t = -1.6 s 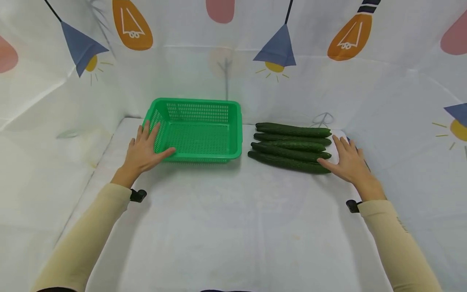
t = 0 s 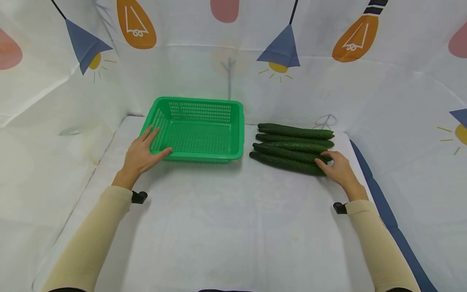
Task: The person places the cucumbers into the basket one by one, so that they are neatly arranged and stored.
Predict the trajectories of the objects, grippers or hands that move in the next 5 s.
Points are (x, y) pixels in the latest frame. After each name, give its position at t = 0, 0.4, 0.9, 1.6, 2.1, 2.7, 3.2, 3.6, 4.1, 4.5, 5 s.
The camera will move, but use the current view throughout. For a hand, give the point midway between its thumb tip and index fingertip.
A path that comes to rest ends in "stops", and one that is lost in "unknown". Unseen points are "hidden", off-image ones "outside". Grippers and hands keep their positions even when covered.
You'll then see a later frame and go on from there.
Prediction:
green cucumber: (294, 146) (294, 146) (294, 146) (293, 145) (292, 145) (289, 131) (269, 125) (252, 118) (223, 121) (211, 125) (205, 141)
right hand: (323, 158) (320, 147) (311, 147) (306, 145) (307, 146) (307, 134) (286, 127) (271, 122) (243, 127) (227, 131) (218, 141)

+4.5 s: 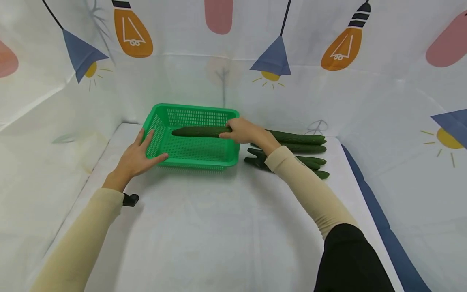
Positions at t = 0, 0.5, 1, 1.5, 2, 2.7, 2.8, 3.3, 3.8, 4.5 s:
green cucumber: (207, 131) (200, 147) (206, 155) stops
right hand: (223, 137) (214, 147) (211, 154) (209, 156) (212, 156) (231, 136) (239, 134) (281, 137) (302, 147) (306, 157)

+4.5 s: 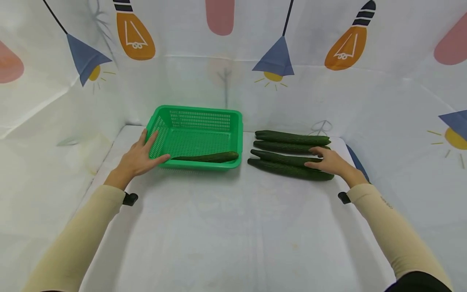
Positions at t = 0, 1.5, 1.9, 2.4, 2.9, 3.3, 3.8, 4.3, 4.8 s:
green cucumber: (287, 160) (286, 157) (286, 157) (285, 148) (283, 133) (274, 127) (243, 136) (228, 142) (217, 148)
right hand: (310, 158) (306, 159) (304, 157) (304, 150) (304, 135) (296, 129) (265, 135) (247, 138) (233, 143)

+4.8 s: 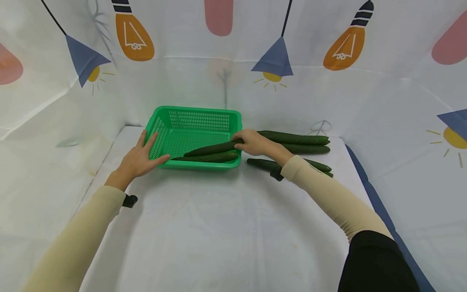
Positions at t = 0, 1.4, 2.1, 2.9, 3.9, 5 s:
large green cucumber: (268, 165) (268, 165) (268, 165) (268, 165) (268, 165) (287, 170)
right hand: (232, 143) (226, 145) (233, 145) (258, 147) (300, 169) (305, 173)

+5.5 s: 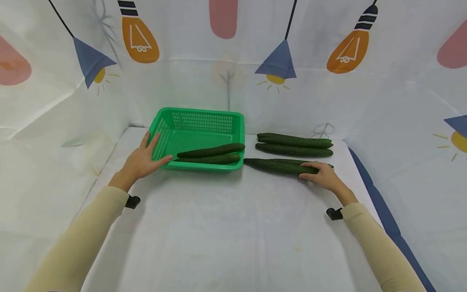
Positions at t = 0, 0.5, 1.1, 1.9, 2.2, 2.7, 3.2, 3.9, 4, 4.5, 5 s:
large green cucumber: (285, 168) (287, 152) (283, 137) (249, 135) (238, 136) (224, 138) (216, 141) stops
right hand: (303, 170) (308, 158) (301, 144) (265, 136) (251, 135) (232, 135) (225, 137) (220, 140) (222, 139) (233, 134) (253, 139)

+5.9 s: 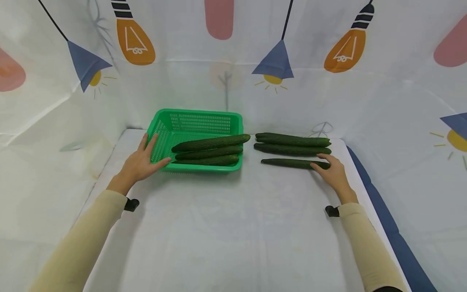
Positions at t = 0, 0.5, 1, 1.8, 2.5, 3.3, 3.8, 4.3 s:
slender green cucumber: (296, 163) (296, 164) (295, 165) (295, 166) (292, 159) (285, 143) (262, 140) (238, 148)
right hand: (318, 161) (318, 165) (317, 167) (316, 168) (313, 162) (306, 147) (283, 142) (258, 147)

